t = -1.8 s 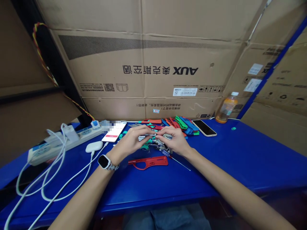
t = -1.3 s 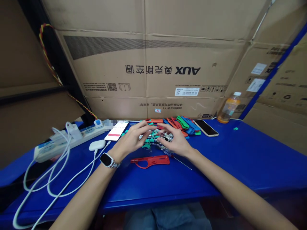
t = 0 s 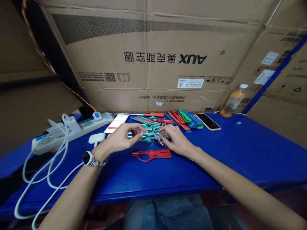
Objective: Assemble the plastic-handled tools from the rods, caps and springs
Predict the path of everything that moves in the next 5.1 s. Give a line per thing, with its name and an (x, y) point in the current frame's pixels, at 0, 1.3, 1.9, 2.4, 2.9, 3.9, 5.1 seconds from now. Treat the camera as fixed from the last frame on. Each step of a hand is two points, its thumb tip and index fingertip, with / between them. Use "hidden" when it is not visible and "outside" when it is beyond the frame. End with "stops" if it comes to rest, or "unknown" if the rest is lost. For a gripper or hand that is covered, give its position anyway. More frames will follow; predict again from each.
red handle shell with trigger guard: (153, 155) (154, 147) (155, 145) (156, 145) (161, 148) (162, 152) (161, 149)
metal rod with wired igniter assembly: (138, 135) (122, 148) (121, 150) (121, 150) (118, 154) (135, 144) (138, 150)
left hand: (143, 135)/(145, 135) (152, 152)/(150, 153) (152, 146)/(156, 146) (151, 146)/(153, 150) (151, 151)/(155, 153) (157, 142)/(154, 139) (157, 154)/(152, 149)
right hand: (163, 138)/(159, 134) (158, 145)/(156, 146) (158, 145)/(156, 146) (161, 147)/(157, 150) (158, 149)/(156, 144) (161, 141)/(161, 139) (165, 148)/(161, 147)

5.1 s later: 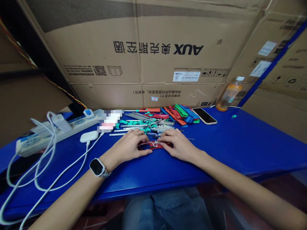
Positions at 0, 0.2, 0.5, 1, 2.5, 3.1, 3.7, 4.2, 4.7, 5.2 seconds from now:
red handle shell with trigger guard: (156, 146) (156, 145) (156, 146) (149, 147) (151, 147) (151, 147) (151, 146) (151, 146) (151, 147) (148, 147)
left hand: (153, 151)/(148, 145) (153, 150)/(148, 146) (153, 152)/(148, 145) (143, 144)/(147, 145) (143, 144)/(146, 147) (145, 143)/(146, 145) (142, 144)/(144, 147) (138, 147)/(145, 140) (139, 144)/(144, 146) (136, 146)/(139, 146)
right hand: (161, 144)/(157, 143) (161, 144)/(158, 145) (161, 144)/(158, 146) (153, 142)/(151, 141) (155, 142)/(152, 144) (154, 141)/(152, 144) (155, 142)/(153, 144) (157, 142)/(153, 143) (156, 142)/(153, 144) (146, 145)/(145, 143)

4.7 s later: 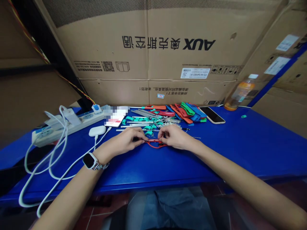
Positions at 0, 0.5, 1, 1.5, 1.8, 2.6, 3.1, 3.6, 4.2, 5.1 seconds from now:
red handle shell with trigger guard: (157, 143) (153, 144) (156, 147) (159, 148) (160, 149) (155, 144) (156, 144) (156, 144) (156, 143) (159, 144)
left hand: (145, 140)/(150, 142) (142, 141)/(145, 142) (145, 141)/(145, 140) (146, 140)/(150, 138) (147, 141)/(148, 139) (147, 144)/(150, 144) (148, 142)/(150, 144) (148, 142)/(149, 146) (149, 143)/(149, 147) (152, 143)/(155, 145)
right hand: (162, 139)/(159, 141) (152, 141)/(151, 139) (149, 140)/(148, 142) (149, 142)/(150, 142) (150, 143)/(150, 143) (151, 147)/(151, 143) (152, 147)/(150, 143) (151, 147)/(151, 143) (152, 146)/(152, 143) (162, 141)/(162, 143)

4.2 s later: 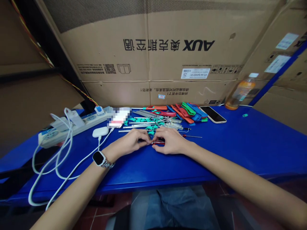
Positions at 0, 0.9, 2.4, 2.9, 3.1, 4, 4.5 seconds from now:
metal rod with wired igniter assembly: (142, 142) (141, 144) (138, 145) (133, 143) stops
right hand: (154, 146)/(154, 143) (164, 141)/(164, 143) (162, 141)/(162, 143) (159, 141)/(159, 143) stops

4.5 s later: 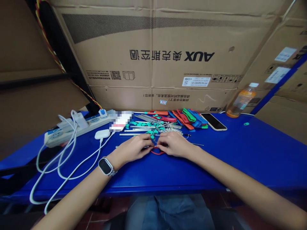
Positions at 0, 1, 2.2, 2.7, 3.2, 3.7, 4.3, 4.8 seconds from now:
red handle shell with trigger guard: (157, 150) (159, 150) (158, 150) (159, 149) (163, 149) stops
left hand: (151, 147)/(153, 149) (152, 148)/(150, 153) (151, 145)/(153, 150) (149, 151)/(155, 150) (163, 155)/(163, 146) (158, 155)/(160, 144) (153, 134)/(153, 135) (152, 132)/(154, 134)
right hand: (159, 146)/(159, 147) (159, 146)/(157, 148) (161, 146)/(158, 147) (163, 146)/(161, 146) (168, 147)/(166, 149) (168, 146)/(166, 147) (164, 133)/(162, 135) (167, 126)/(165, 129)

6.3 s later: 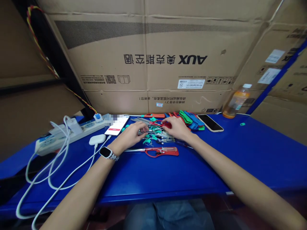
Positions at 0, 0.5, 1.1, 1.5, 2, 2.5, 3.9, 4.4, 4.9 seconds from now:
red handle shell with trigger guard: (161, 151) (161, 151) (161, 151) (161, 151) (158, 153) (159, 153) (152, 151) stops
red handle cover half: (166, 125) (164, 130) (164, 130) (169, 132) stops
small green plastic trigger cap: (147, 135) (152, 137) (154, 135) (155, 142) (153, 151) (155, 151) (158, 149) stops
left hand: (148, 132)/(149, 133) (155, 138)/(156, 140) (154, 135)/(156, 133) (151, 140)/(157, 140) (151, 148)/(153, 150) (152, 148)/(154, 150) (153, 153)/(153, 152) (153, 154)/(153, 155) (154, 153)/(152, 156)
right hand: (163, 126)/(162, 123) (161, 131)/(158, 128) (155, 136)/(154, 137) (160, 140)/(161, 143) (161, 150)/(162, 151) (161, 150)/(164, 153) (157, 149)/(157, 149) (158, 150)/(157, 151) (158, 149)/(156, 148)

